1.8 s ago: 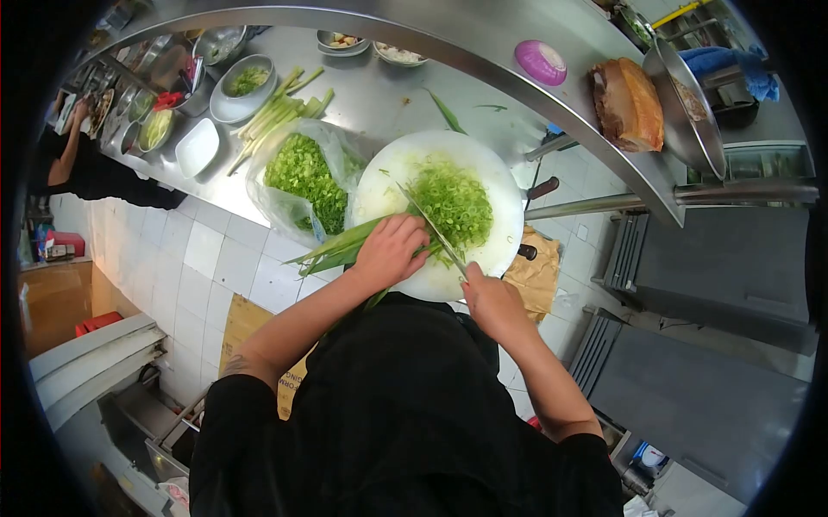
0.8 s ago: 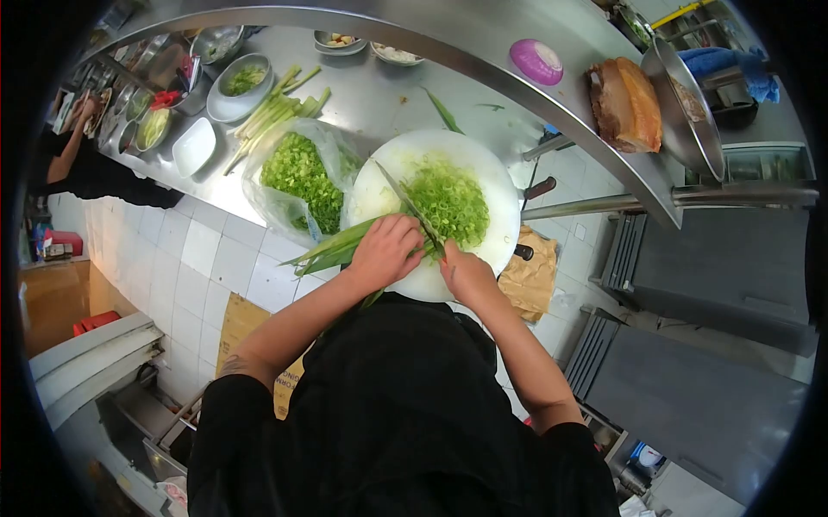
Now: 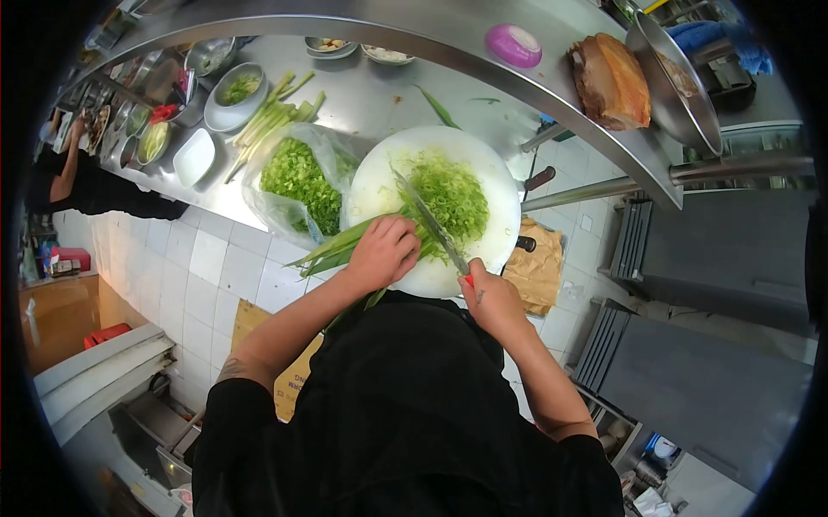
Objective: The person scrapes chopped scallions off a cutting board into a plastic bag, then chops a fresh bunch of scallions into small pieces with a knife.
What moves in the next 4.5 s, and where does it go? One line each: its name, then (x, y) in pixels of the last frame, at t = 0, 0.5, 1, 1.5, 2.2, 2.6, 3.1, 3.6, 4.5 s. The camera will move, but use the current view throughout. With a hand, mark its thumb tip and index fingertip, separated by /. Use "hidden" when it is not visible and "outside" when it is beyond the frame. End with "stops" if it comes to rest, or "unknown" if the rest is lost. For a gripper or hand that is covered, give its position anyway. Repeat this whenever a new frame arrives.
red-handled kitchen knife: (437, 230) (430, 233) (436, 241) (436, 240) (416, 221) (431, 234) (409, 212) (420, 231) (417, 221)
right hand: (462, 280)/(475, 277) (455, 280)/(466, 274) (464, 286)/(474, 281) (462, 284)/(473, 276) (445, 266)/(454, 259) (462, 279)/(471, 274) (435, 256)/(444, 250) (447, 275)/(457, 268) (445, 258)/(455, 250)

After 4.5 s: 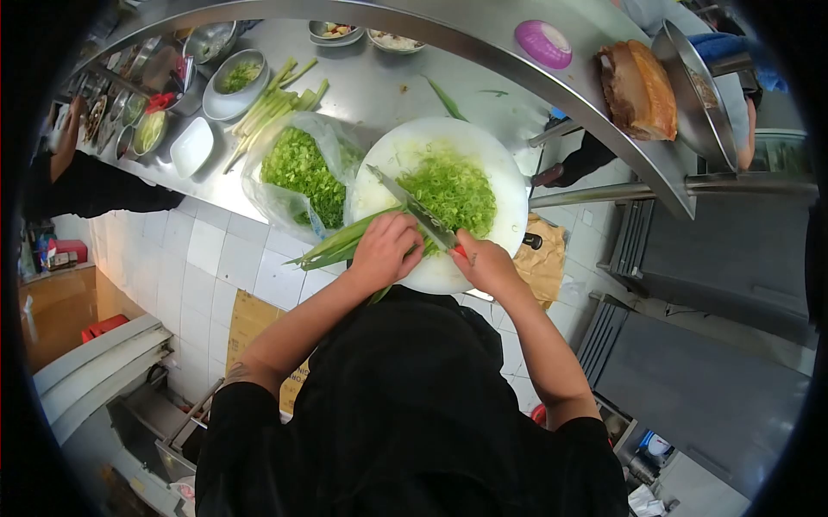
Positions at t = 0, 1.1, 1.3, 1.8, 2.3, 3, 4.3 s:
red-handled kitchen knife: (423, 216) (466, 223) (467, 226) (458, 233) (477, 230) (444, 275) (444, 223)
bunch of long green scallions: (360, 240) (369, 248) (370, 249) (371, 254) (367, 254) (281, 267) (287, 276)
left hand: (419, 249)/(417, 241) (424, 266)/(421, 243) (416, 262)/(420, 243) (414, 261)/(417, 240) (412, 259)/(425, 244) (290, 221)/(268, 201) (298, 244)/(279, 224)
right hand: (451, 254)/(461, 246) (477, 266)/(489, 254) (479, 270)/(490, 258) (476, 277)/(483, 261) (484, 280)/(492, 269) (478, 313)/(483, 299) (443, 256)/(452, 250)

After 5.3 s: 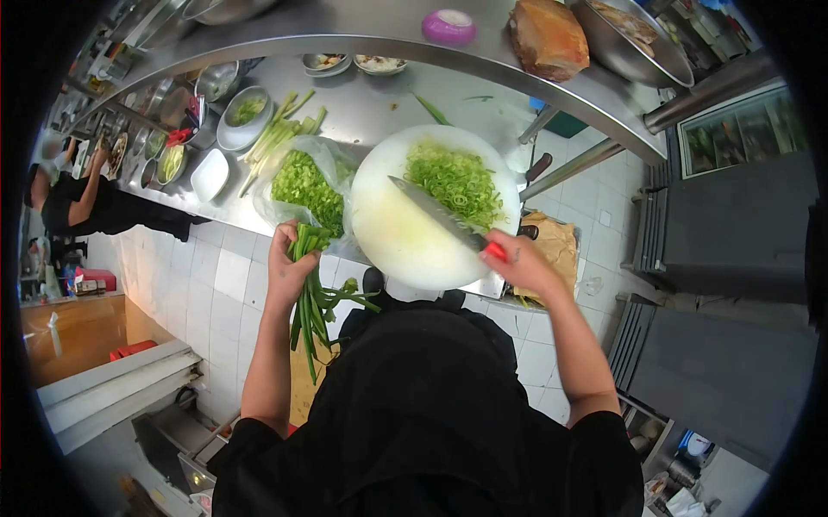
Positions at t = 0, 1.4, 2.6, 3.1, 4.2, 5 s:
red-handled kitchen knife: (452, 224) (448, 223) (441, 223) (441, 220) (453, 237) (425, 203)
bunch of long green scallions: (309, 280) (380, 245) (373, 247) (372, 246) (372, 245) (365, 245)
left hand: (318, 255)/(298, 239) (420, 239)/(424, 218) (419, 238)/(412, 216) (425, 240)/(422, 226) (421, 239)/(424, 229) (417, 239)/(420, 228)
right hand: (483, 257)/(489, 248) (466, 264)/(475, 257) (461, 266)/(470, 259) (460, 264)/(472, 265) (479, 276)/(486, 269) (456, 242)/(464, 237)

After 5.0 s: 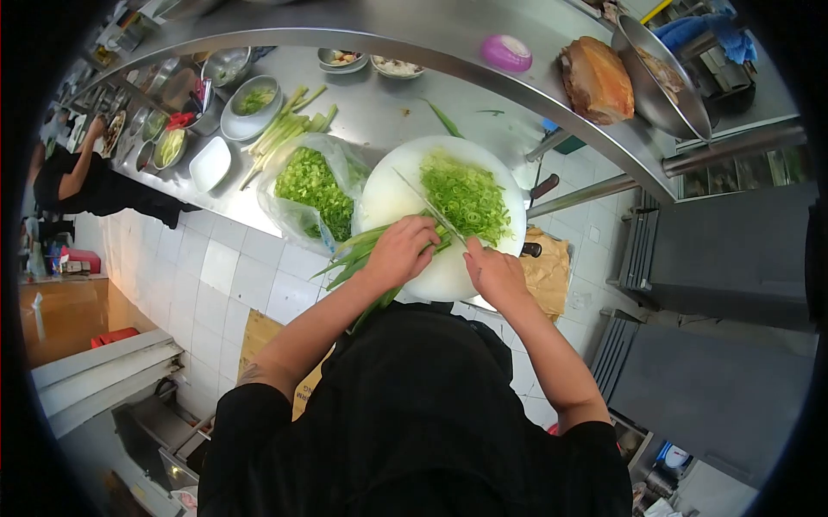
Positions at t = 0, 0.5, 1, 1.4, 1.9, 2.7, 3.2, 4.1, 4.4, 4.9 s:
red-handled kitchen knife: (439, 216) (449, 235) (452, 236) (448, 233) (445, 232) (442, 230) (430, 216) (451, 243) (430, 220) (429, 222)
right hand: (467, 256)/(474, 252) (477, 277)/(485, 273) (482, 284)/(490, 276) (478, 279)/(486, 272) (469, 274)/(477, 267) (466, 274)/(475, 267) (451, 255)/(462, 250) (479, 288)/(488, 284) (456, 261)/(465, 257) (454, 262)/(462, 256)

